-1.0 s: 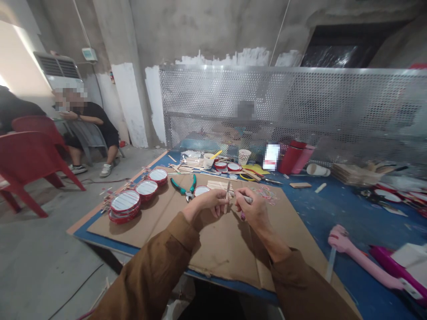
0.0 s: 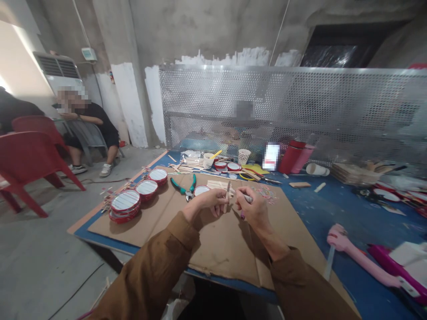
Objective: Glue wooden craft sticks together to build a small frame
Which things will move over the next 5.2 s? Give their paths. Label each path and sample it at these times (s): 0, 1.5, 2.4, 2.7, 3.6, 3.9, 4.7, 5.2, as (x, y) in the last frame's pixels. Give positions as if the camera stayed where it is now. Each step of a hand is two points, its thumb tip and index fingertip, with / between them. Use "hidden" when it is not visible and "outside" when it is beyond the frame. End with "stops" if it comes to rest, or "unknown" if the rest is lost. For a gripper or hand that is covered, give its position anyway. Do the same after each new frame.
light grey marker: (246, 197) (252, 199) (239, 195) (247, 196) (246, 197) (248, 198) (256, 205) (278, 210)
pink marker: (243, 217) (243, 217) (243, 217) (243, 217) (243, 217) (243, 217) (243, 217) (233, 208)
right hand: (237, 191)/(235, 195) (240, 188)/(239, 195) (231, 189)/(228, 186) (236, 187)/(232, 190) (238, 189)/(237, 195) (240, 189)/(239, 194) (256, 194)/(250, 194) (243, 202)/(240, 203)

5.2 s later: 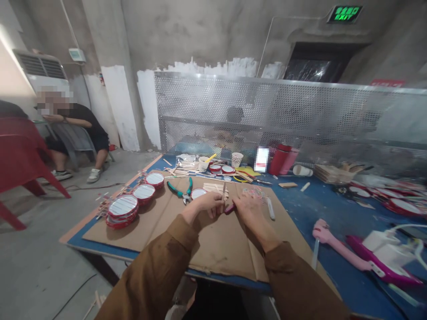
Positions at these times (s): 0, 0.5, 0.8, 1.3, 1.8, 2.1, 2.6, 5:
pink marker: (231, 208) (247, 195) (245, 196) (240, 202) (239, 202) (238, 202) (237, 202) hidden
right hand: (237, 203)/(235, 204) (238, 193)/(239, 195) (234, 193)/(232, 194) (229, 194)/(229, 198) stops

